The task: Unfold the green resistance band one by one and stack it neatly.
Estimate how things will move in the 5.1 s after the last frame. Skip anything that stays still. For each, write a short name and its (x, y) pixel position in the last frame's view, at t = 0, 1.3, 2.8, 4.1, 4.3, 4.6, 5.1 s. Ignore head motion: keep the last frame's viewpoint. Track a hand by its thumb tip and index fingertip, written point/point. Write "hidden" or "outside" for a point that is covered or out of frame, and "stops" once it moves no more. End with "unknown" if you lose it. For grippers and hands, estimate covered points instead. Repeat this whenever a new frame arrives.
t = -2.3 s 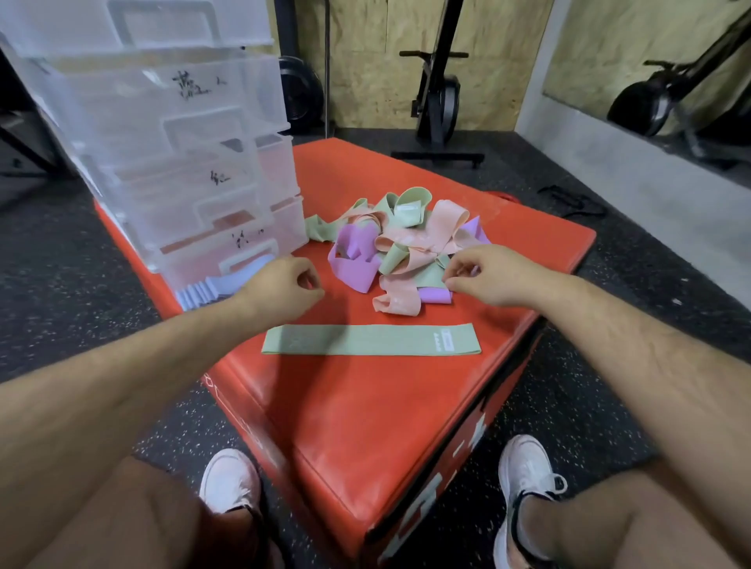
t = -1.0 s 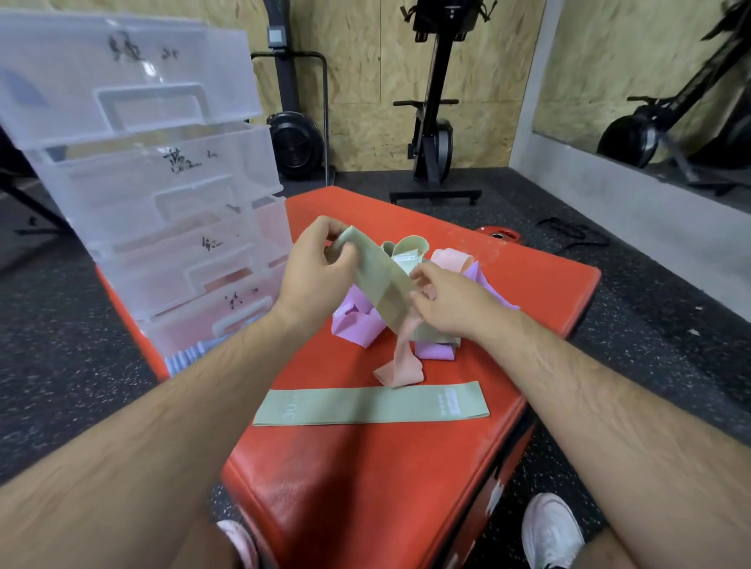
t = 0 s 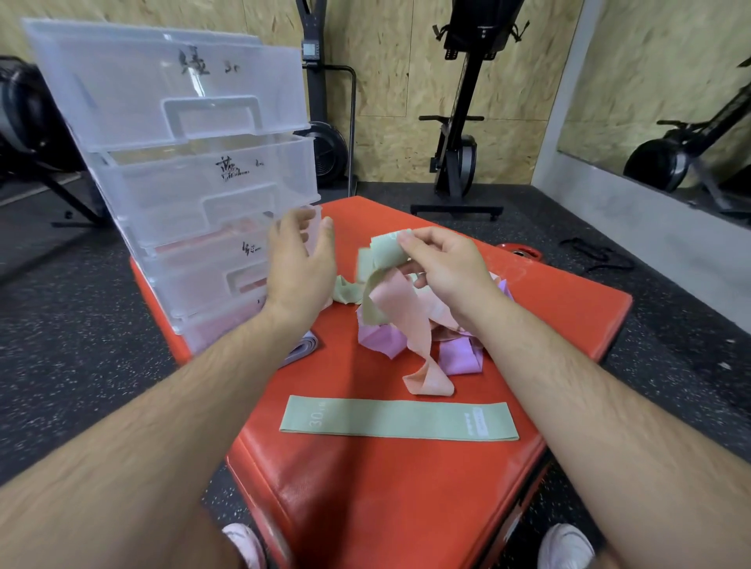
green resistance band: (378, 272) (315, 247) (376, 340) (401, 411) (400, 412) (411, 417) (410, 419)
pink resistance band: (412, 326) (376, 283) (376, 347) stops
left hand: (327, 218)/(319, 212) (289, 218)/(295, 210) (373, 263)/(375, 246) (306, 393)/(312, 386) (307, 397)/(316, 391) (348, 439)/(358, 403) (351, 440)/(354, 408)
right hand: (403, 235)/(397, 244) (388, 227)/(376, 226) (382, 264)/(371, 246) (491, 407)/(485, 401) (485, 413)/(478, 400) (484, 448)/(460, 399) (465, 441)/(450, 405)

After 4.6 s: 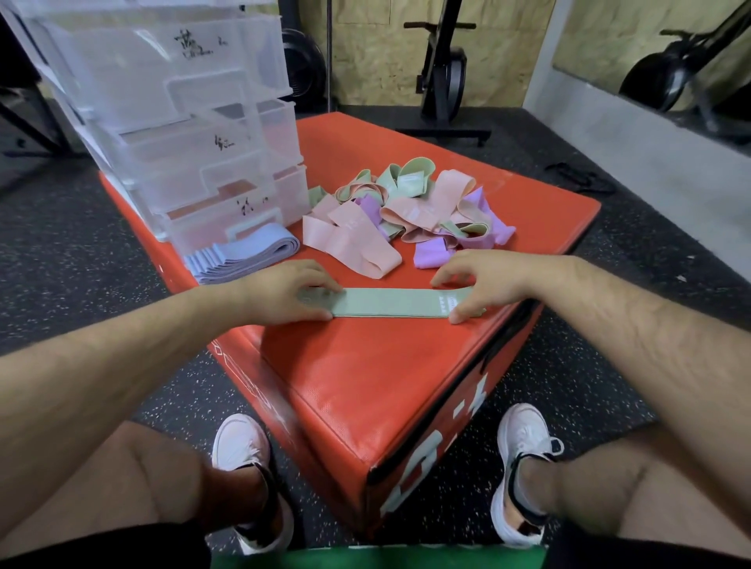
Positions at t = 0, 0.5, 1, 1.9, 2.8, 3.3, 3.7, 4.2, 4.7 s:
green resistance band: (411, 177) (411, 177) (411, 177) (414, 153) (364, 178) (347, 163) (354, 163) (370, 193) (376, 276)
left hand: (330, 320)/(339, 293) (333, 317)/(335, 296) (377, 224)/(375, 210) (398, 164)/(389, 161) (349, 172)/(342, 177) (312, 149)/(309, 151) (277, 104)/(276, 112) (274, 167)/(266, 172) (282, 266)/(279, 258)
right hand: (450, 323)/(432, 288) (434, 317)/(422, 291) (404, 204)/(394, 202) (434, 151)/(419, 138) (375, 174)/(356, 165) (372, 155)/(368, 151) (401, 174)/(399, 174) (452, 182)/(442, 201) (472, 272)/(459, 255)

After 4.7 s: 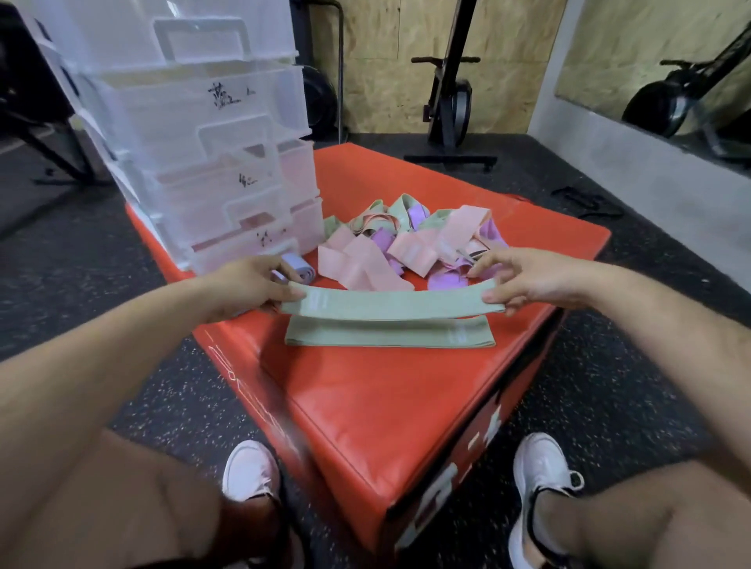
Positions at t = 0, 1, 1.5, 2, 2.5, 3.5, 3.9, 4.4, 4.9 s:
green resistance band: (391, 304) (404, 330) stops
green resistance band: hidden (486, 257) (481, 257) (477, 258) (447, 214) (390, 216) (389, 226) (386, 207) (402, 248)
left hand: (301, 295)/(297, 288) (374, 345)/(380, 326) (449, 293)/(446, 276) (469, 275)/(468, 250) (453, 227)/(446, 208) (376, 223)/(375, 214) (353, 211)/(361, 192) (326, 205)/(333, 183) (315, 242)/(319, 222)
right hand: (487, 301)/(474, 285) (436, 346)/(423, 321) (478, 264)/(473, 264) (497, 244)/(481, 248) (475, 216)/(461, 209) (413, 244)/(426, 239) (414, 247)/(416, 222) (447, 216)/(449, 213) (471, 248)/(469, 240)

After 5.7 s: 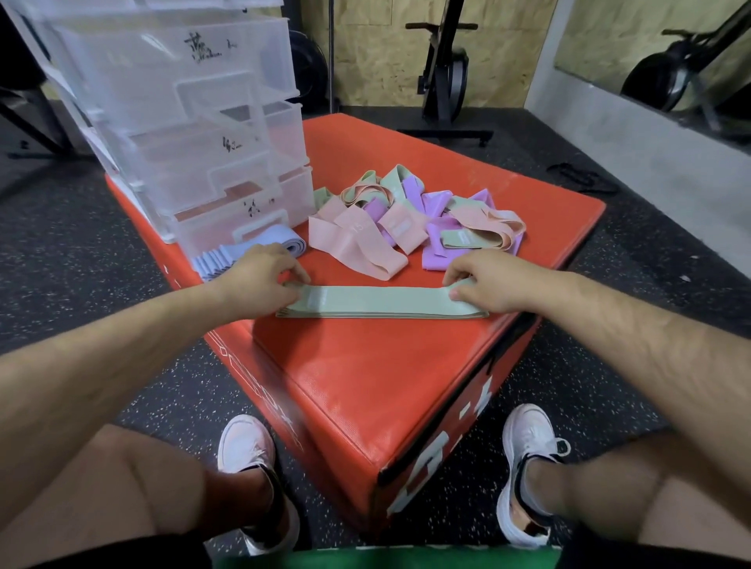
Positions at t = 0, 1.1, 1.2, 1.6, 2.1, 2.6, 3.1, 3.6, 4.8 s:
green resistance band: (465, 239) (455, 237) (455, 238) (451, 217) (418, 200) (391, 207) (385, 186) (386, 259) (388, 299)
left hand: (298, 295)/(307, 285) (437, 256)/(431, 247) (441, 258)/(437, 243) (433, 234)/(435, 226) (412, 191)/(419, 187) (354, 176)/(363, 171) (324, 168)/(326, 162) (300, 251)/(302, 243) (356, 312)/(356, 285)
right hand: (451, 295)/(448, 289) (470, 239)/(459, 229) (465, 244)/(457, 230) (469, 224)/(468, 226) (435, 200)/(426, 197) (427, 228)/(434, 225) (451, 186)/(451, 188) (463, 249)/(456, 240) (421, 306)/(416, 279)

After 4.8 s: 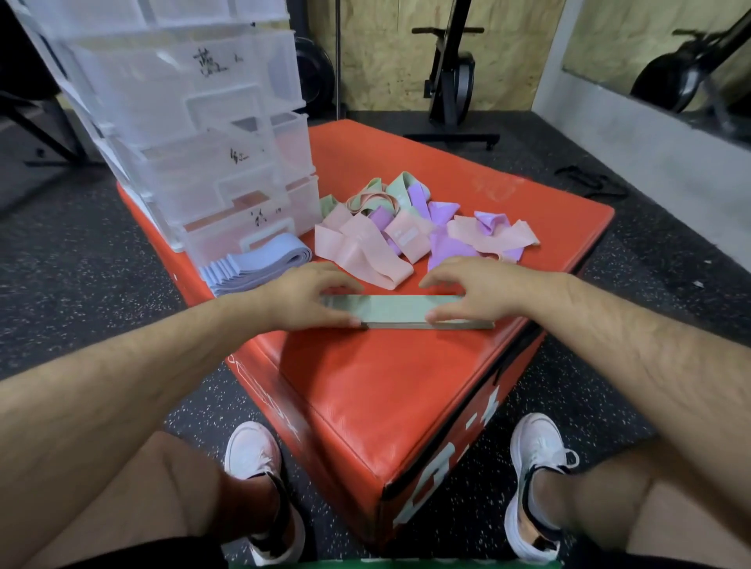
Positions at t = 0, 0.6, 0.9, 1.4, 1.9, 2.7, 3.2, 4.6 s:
green resistance band: (401, 189) (401, 189) (399, 189) (422, 191) (431, 147) (415, 192) (379, 163) (385, 306)
left hand: (362, 322)/(361, 294) (401, 216)/(396, 219) (397, 224)/(393, 231) (398, 225)/(400, 216) (440, 168)/(425, 128) (418, 145)/(418, 153) (364, 124)/(368, 128) (311, 300)/(305, 289)
right hand: (426, 316)/(422, 288) (415, 205)/(407, 207) (415, 203)/(414, 221) (437, 166)/(424, 159) (459, 106)/(453, 87) (419, 181)/(413, 171) (394, 190)/(385, 183) (458, 292)/(451, 289)

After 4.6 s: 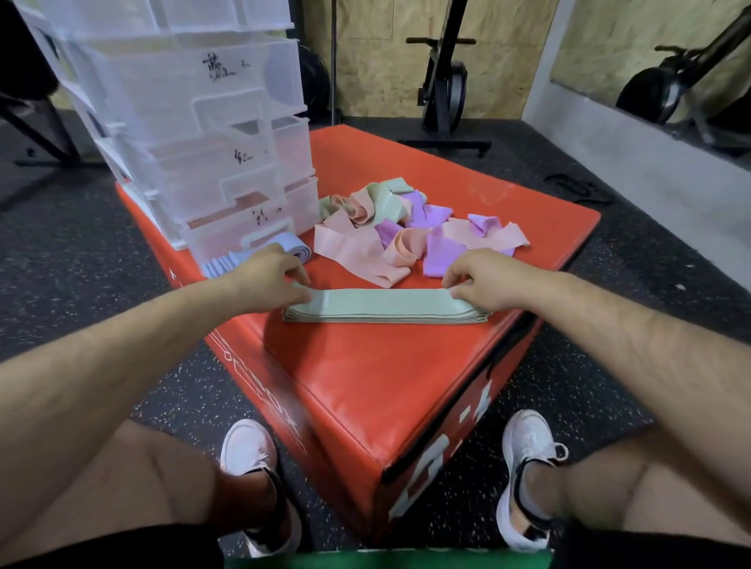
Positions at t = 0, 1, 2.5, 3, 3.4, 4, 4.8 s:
green resistance band: (387, 205) (387, 205) (409, 148) (405, 175) (399, 180) (372, 176) (388, 299)
left hand: (311, 296)/(305, 286) (366, 287)/(365, 266) (388, 176)/(374, 157) (413, 139)/(401, 105) (396, 154)/(393, 153) (315, 131)/(318, 132) (301, 280)/(304, 275)
right hand: (452, 290)/(446, 287) (415, 264)/(416, 264) (443, 109)/(425, 88) (415, 142)/(417, 118) (399, 173)/(395, 168) (425, 219)/(429, 209) (462, 286)/(461, 284)

